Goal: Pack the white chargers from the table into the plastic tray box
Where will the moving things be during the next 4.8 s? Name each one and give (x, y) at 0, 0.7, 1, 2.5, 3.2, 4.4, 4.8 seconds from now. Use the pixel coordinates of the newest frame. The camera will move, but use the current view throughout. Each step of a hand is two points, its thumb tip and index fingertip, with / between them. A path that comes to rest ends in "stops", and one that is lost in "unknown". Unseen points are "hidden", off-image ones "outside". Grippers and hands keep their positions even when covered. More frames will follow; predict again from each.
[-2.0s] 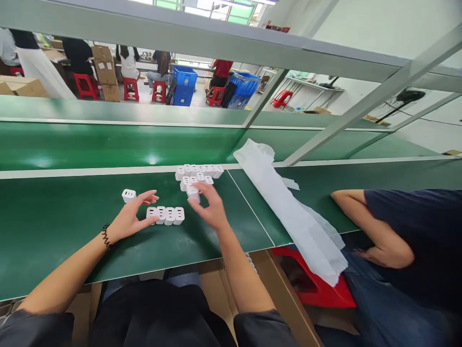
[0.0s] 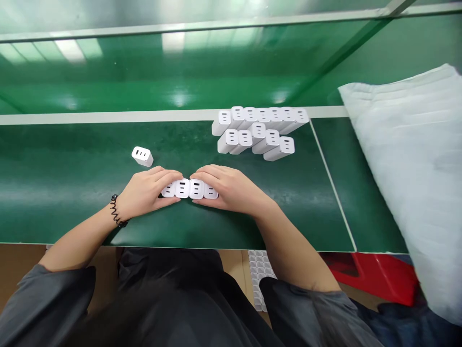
three white chargers: (174, 189) (173, 184) (173, 184) (173, 181) (170, 183) (160, 195) (176, 186)
pair of white chargers: (203, 190) (206, 184) (205, 184) (203, 178) (197, 178) stops
left hand: (182, 197)/(181, 180) (181, 192)/(180, 177) (179, 191)/(178, 177) (179, 190)/(178, 171) (178, 194)/(176, 167) (166, 206)/(163, 167) (189, 193)/(180, 171)
right hand: (193, 198)/(191, 181) (200, 187)/(194, 171) (201, 186)/(194, 169) (211, 187)/(208, 177) (201, 190)/(192, 168) (195, 196)/(186, 166) (188, 196)/(185, 174)

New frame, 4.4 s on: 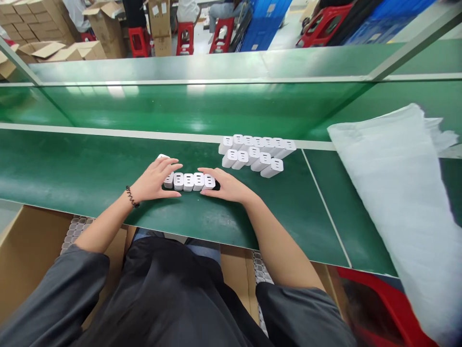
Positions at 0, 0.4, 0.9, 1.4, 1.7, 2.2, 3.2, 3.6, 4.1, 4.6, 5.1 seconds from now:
three white chargers: (178, 181) (189, 181) (156, 194) (153, 205) (141, 214) (79, 233) (95, 248) (96, 248) hidden hidden hidden
white charger: (162, 158) (162, 158) (162, 158) (162, 158) (162, 158) (162, 158) (162, 158) (162, 158) (162, 158) (162, 158) (171, 165)
left hand: (180, 194)/(182, 166) (198, 190)/(193, 175) (144, 166)/(166, 177) (143, 183)/(158, 190) (127, 196)/(145, 196) (39, 276)/(47, 269) (26, 346)/(36, 331) (23, 345)/(31, 332) (39, 333)/(45, 316) unknown
right hand: (202, 192)/(198, 170) (197, 191)/(196, 176) (202, 191)/(201, 174) (156, 215)/(150, 201) (141, 218)/(133, 210) (85, 233)/(74, 230) (101, 242)/(105, 246) (101, 243)/(104, 247) (48, 241)/(33, 252) (194, 194)/(198, 182) (197, 189)/(206, 173)

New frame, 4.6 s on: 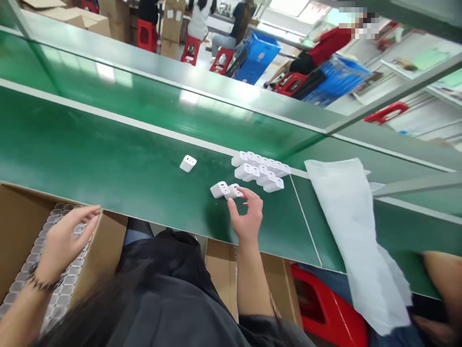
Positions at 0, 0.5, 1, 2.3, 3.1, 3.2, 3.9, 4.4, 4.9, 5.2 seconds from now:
pair of white chargers: (226, 191) (222, 188) (211, 186) (210, 189) (217, 193) (216, 194) (211, 192) (207, 191) (207, 182) (194, 169)
white charger: (188, 164) (195, 166) (196, 187) (197, 186) (202, 191) (201, 191) (199, 188) (196, 188) (196, 182) (191, 189)
right hand: (230, 199)/(235, 188) (225, 193)/(233, 180) (222, 194)/(224, 182) (219, 198)/(219, 181) (224, 192)/(222, 181) (224, 192)/(221, 180) (217, 194)/(215, 183) (214, 197)/(213, 181) (219, 195)/(222, 172) (225, 188)/(231, 170)

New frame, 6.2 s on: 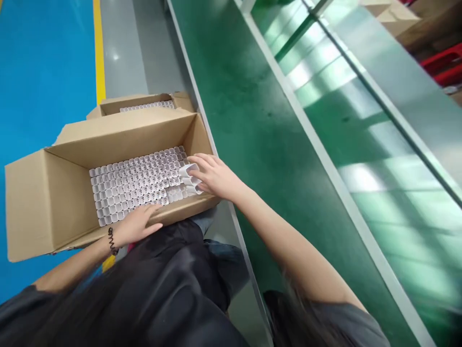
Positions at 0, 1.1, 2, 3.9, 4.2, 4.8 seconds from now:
pair of white chargers: (188, 175) (172, 190) hidden hidden hidden hidden
white charger: (193, 187) (173, 196) hidden hidden hidden hidden
left hand: (162, 222)/(164, 208) (160, 218)/(162, 211) (171, 207)/(185, 205) unknown
right hand: (199, 184)/(192, 176) (176, 190)/(172, 193) (226, 230)/(222, 223) unknown

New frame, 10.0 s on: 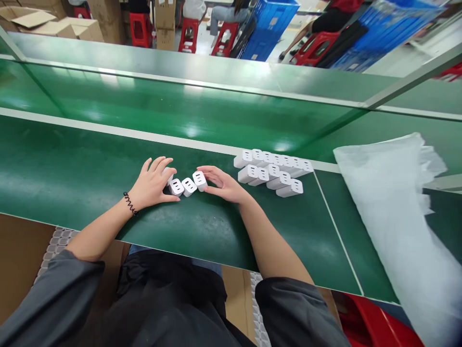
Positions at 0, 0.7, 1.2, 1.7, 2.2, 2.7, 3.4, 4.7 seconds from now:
row of six white chargers: (177, 185) (181, 188) (169, 181) (169, 180) (175, 182) (184, 189) (187, 190) (191, 190)
left hand: (177, 198)/(176, 175) (178, 198)/(178, 168) (161, 194)/(167, 161) (147, 183)/(157, 158) (169, 190)/(174, 168) (175, 203)/(181, 178) (164, 197)/(173, 184) (166, 185)/(168, 170)
right hand: (202, 189)/(196, 170) (183, 206)/(183, 178) (181, 195)/(177, 184) (185, 191)/(182, 179) (186, 190)/(183, 178) (190, 196)/(189, 178) (197, 199)/(193, 184) (215, 189)/(208, 175)

